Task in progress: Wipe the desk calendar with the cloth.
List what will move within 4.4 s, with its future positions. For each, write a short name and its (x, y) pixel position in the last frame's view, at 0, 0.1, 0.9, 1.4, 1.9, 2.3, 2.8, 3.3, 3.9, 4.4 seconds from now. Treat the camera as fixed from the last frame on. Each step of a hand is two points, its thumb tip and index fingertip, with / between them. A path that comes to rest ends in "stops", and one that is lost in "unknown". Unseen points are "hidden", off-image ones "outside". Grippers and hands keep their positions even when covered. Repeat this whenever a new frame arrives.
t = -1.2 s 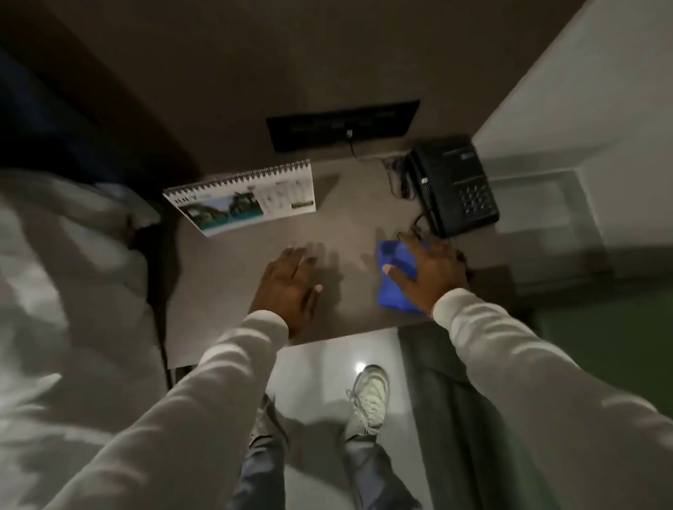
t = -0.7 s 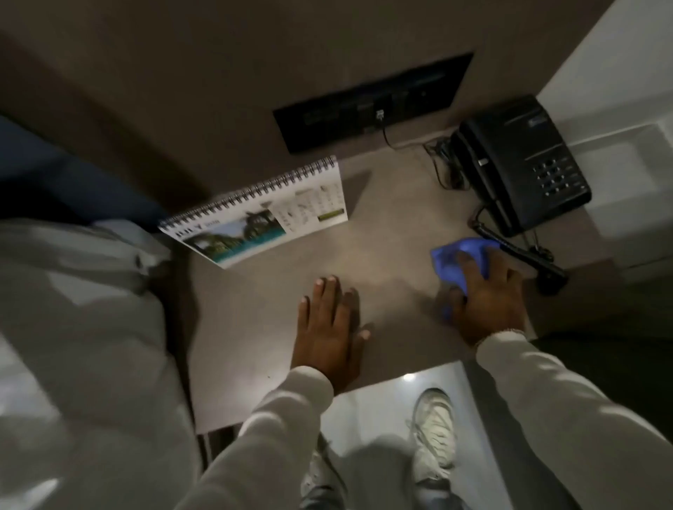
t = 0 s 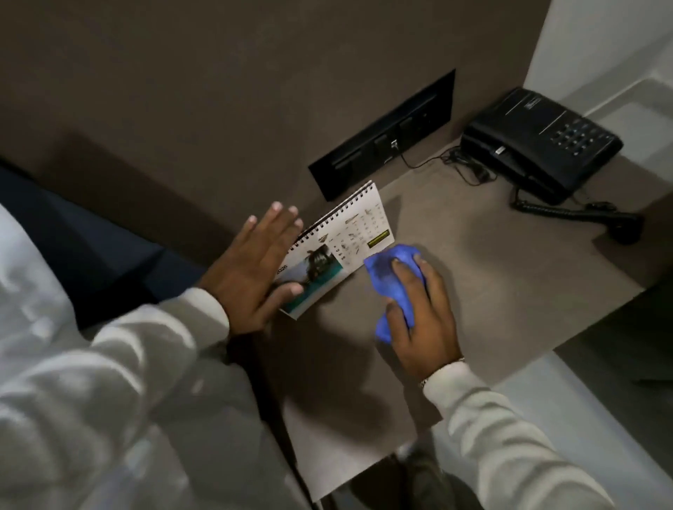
blue cloth: (395, 286) (379, 290) (347, 246) (353, 235) (362, 229) (338, 262) (317, 280) (317, 285) (345, 232) (358, 220)
left hand: (302, 282)/(295, 224) (296, 282)/(289, 215) (302, 296)/(302, 213) (303, 298)/(306, 213) (303, 298)/(307, 215) stops
right hand: (392, 300)/(396, 259) (376, 302)/(379, 264) (338, 261)/(339, 227) (341, 247)/(347, 214) (349, 232)/(366, 200) (329, 266)/(337, 233) (307, 284)/(317, 252) (305, 291)/(317, 256) (338, 237)/(359, 201) (353, 225)/(372, 189)

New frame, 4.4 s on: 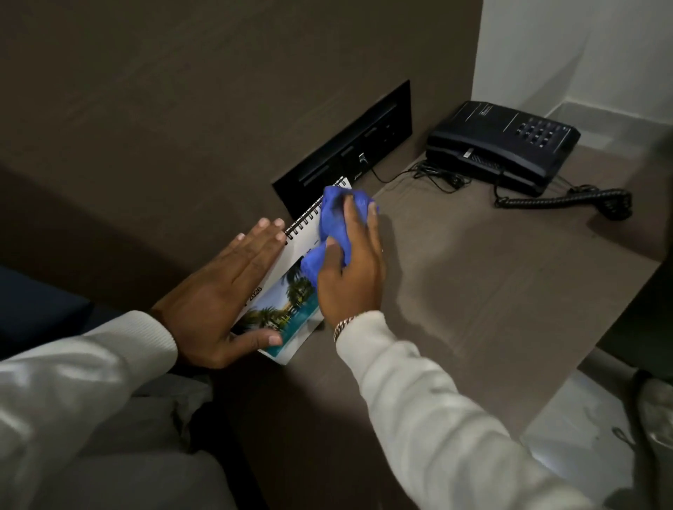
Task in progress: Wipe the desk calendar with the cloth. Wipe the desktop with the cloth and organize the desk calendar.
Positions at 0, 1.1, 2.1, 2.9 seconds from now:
blue cloth: (339, 229) (291, 386) (498, 225) (498, 225)
spiral-bound desk calendar: (307, 273) (304, 262) (289, 251) (273, 231)
left hand: (284, 333)/(281, 236) (280, 329)/(276, 234) (229, 291)/(149, 290) (140, 246)/(205, 250)
right hand: (332, 240)/(348, 195) (300, 384)/(295, 336) (403, 220)/(420, 173) (339, 185)/(339, 115)

